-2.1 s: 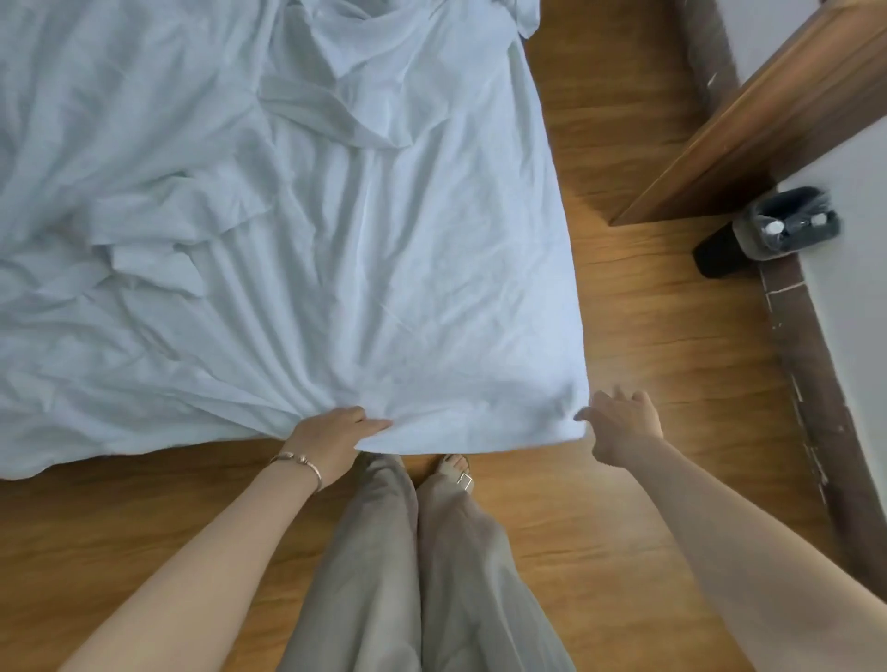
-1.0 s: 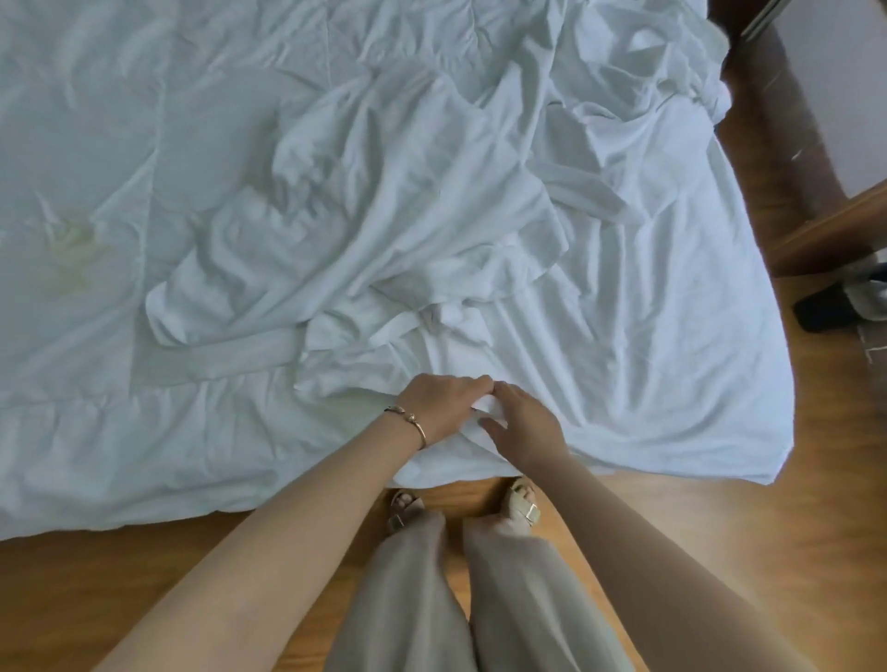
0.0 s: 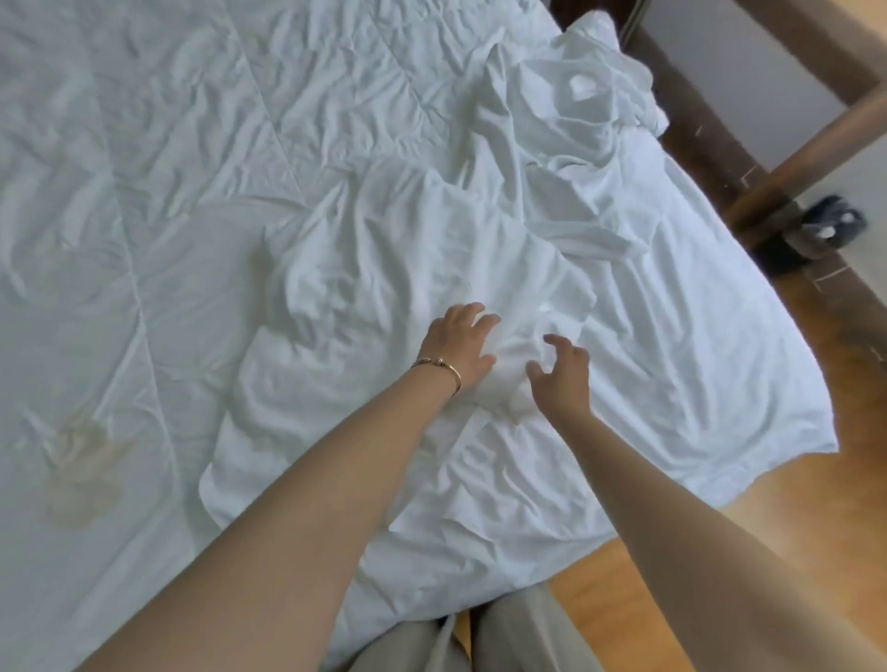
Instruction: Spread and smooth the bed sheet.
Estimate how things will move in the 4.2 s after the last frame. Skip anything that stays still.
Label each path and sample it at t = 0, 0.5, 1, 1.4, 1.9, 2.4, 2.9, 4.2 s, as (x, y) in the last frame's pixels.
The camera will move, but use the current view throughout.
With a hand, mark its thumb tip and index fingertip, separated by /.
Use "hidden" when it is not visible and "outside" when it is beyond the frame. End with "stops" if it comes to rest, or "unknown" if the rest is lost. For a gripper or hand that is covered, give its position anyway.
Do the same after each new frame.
white bed sheet: (520, 319) (525, 298) (472, 279) (414, 292) (381, 280) (341, 267) (343, 249) (392, 296)
left hand: (492, 350)/(495, 310) (509, 306)/(506, 247) (292, 226)/(297, 207) (107, 272)/(70, 253) (181, 257)/(205, 242) (128, 233)/(130, 231) (187, 270)/(149, 238) (271, 436)/(244, 401)
right hand: (532, 364)/(546, 336) (532, 277)/(569, 282) (317, 301)/(294, 265) (333, 299)/(334, 257) (234, 297)/(191, 212) (273, 183)/(267, 180) (233, 248)/(248, 223) (353, 447)/(342, 437)

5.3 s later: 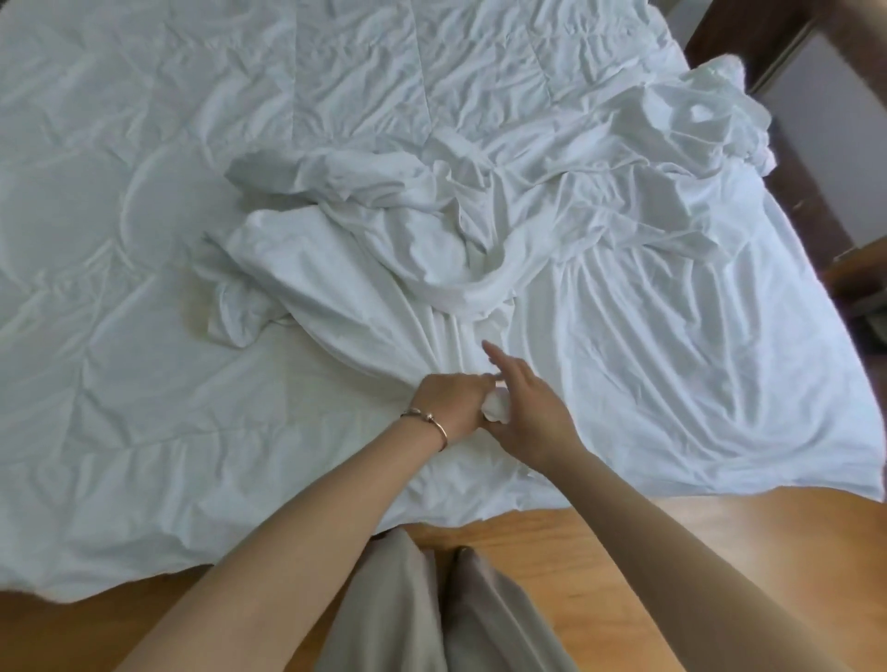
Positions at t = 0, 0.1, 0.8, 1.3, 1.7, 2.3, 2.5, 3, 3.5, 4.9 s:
white bed sheet: (554, 277) (553, 270) (507, 259) (513, 262) (497, 276) (371, 298) (249, 321) (186, 367) (145, 341) outside
left hand: (480, 395)/(490, 374) (457, 402)/(472, 378) (382, 337)/(378, 334) (312, 340)/(337, 315) (316, 372)/(331, 355) (85, 351)/(114, 333) outside outside outside outside
right hand: (476, 423)/(489, 348) (477, 411)/(463, 371) (421, 413)/(454, 350) (438, 389)/(416, 378) (329, 397)/(343, 329) (173, 408)/(206, 377) (30, 434)/(57, 398) (44, 501)/(79, 479) outside outside

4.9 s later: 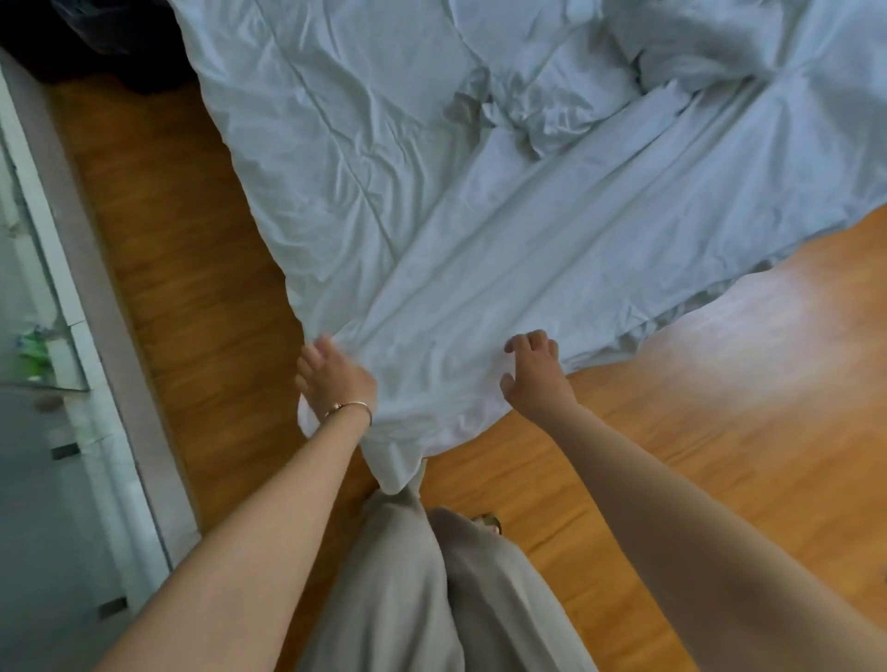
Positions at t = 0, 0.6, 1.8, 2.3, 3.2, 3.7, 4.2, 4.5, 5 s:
white bed sheet: (610, 187) (641, 198) (725, 158) (759, 145) (849, 80) outside (884, 81) outside outside
left hand: (346, 371)/(327, 345) (542, 350)/(545, 327) (723, 336)/(710, 322) (756, 265)/(798, 215) (872, 212)/(872, 180) outside outside/(884, 208) outside outside
right hand: (510, 373)/(508, 347) (637, 344)/(621, 311) (783, 297)/(771, 272) (823, 253)/(809, 211) outside outside outside outside outside

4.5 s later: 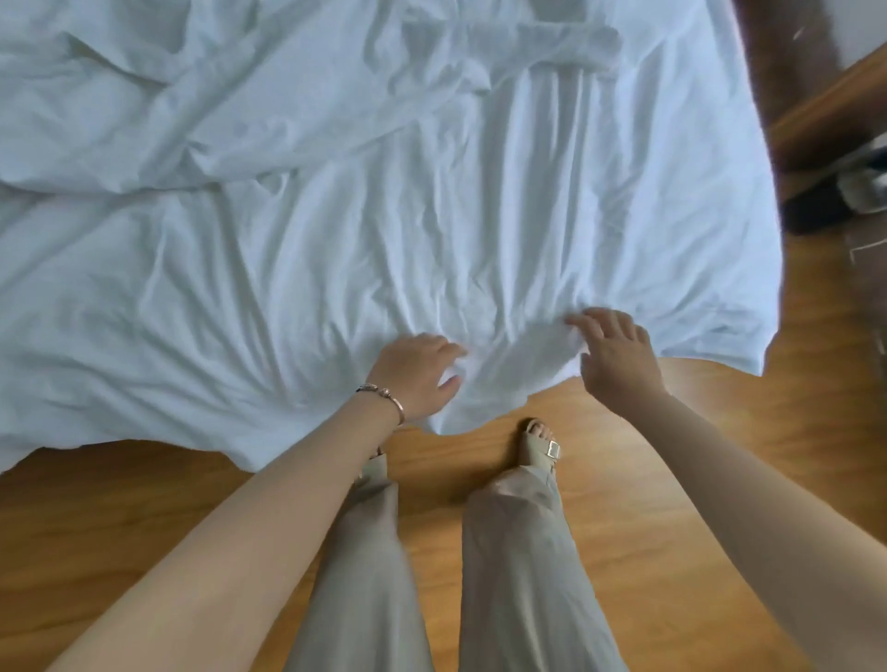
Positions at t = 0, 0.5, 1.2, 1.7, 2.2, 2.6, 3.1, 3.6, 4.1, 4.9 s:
white bed sheet: (381, 208) (523, 220) (443, 196) (315, 187) (167, 205) stops
left hand: (459, 375)/(463, 353) (620, 358)/(631, 310) (551, 364)/(564, 305) (314, 471)/(319, 489) outside outside outside outside outside outside
right hand: (588, 363)/(572, 320) (729, 338)/(712, 316) (785, 331)/(769, 318) (447, 392)/(454, 361) outside outside outside outside outside outside

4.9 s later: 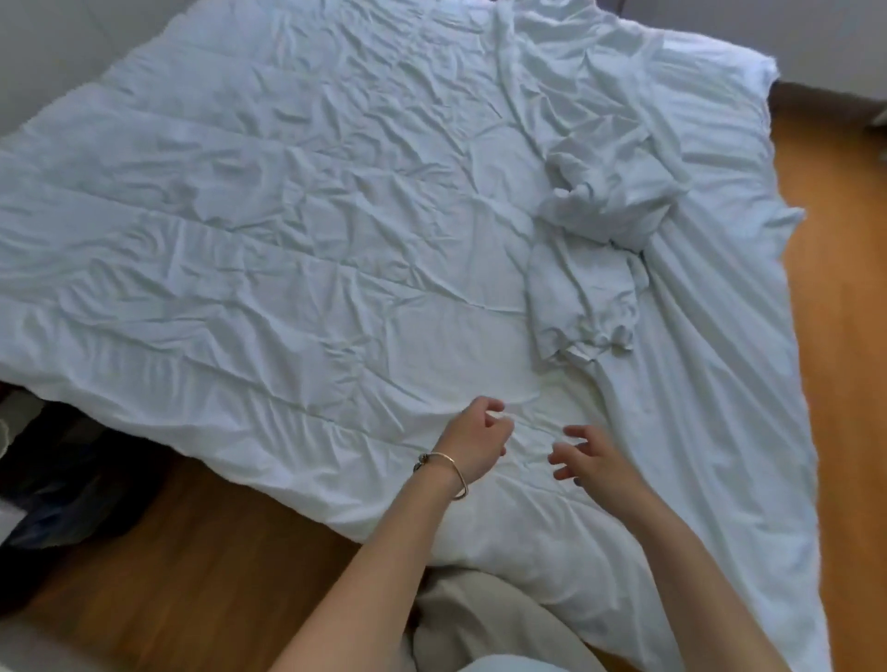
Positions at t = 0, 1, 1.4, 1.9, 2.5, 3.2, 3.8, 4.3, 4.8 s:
white bed sheet: (665, 263) (628, 235) (601, 265) (535, 240) (470, 276) (379, 220) (226, 195) (325, 246) (300, 224)
left hand: (507, 418)/(504, 405) (500, 327)/(493, 327) (466, 337)/(453, 314) (383, 275)/(395, 273) (353, 307)/(371, 277) (293, 248)/(302, 251) (57, 232)/(77, 220) (238, 310)/(264, 285) (221, 277)/(256, 252)
right hand: (553, 446)/(559, 433) (555, 307)/(610, 308) (517, 352)/(537, 346) (356, 359)/(384, 342) (344, 347)/(367, 333) (217, 314)/(257, 291) (60, 292)/(108, 288) (272, 331)/(318, 352) (160, 330)/(196, 320)

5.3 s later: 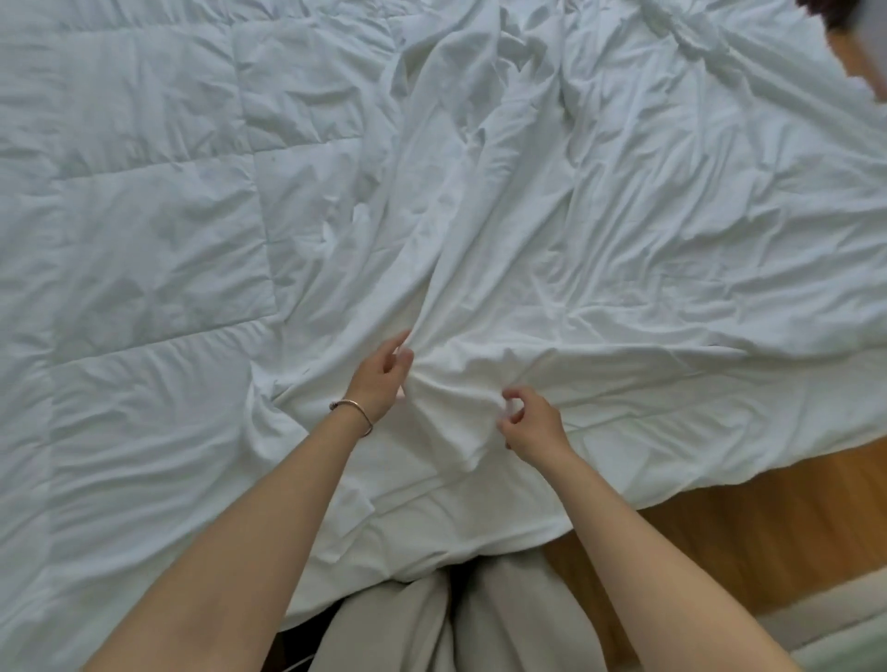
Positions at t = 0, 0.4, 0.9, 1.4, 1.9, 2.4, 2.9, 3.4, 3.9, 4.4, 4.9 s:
white bed sheet: (554, 249) (496, 261) (367, 308) (193, 432) (114, 517) (124, 507) (17, 556) outside outside outside (142, 455)
left hand: (409, 354)/(411, 334) (293, 435)/(217, 435) (168, 447)/(195, 466) outside outside outside outside outside outside outside (22, 567)/outside
right hand: (503, 417)/(506, 394) (382, 442)/(356, 389) (228, 410)/(200, 367) (85, 478)/(65, 452) outside (33, 518)/(21, 510) outside outside outside outside (188, 416)/(163, 394)

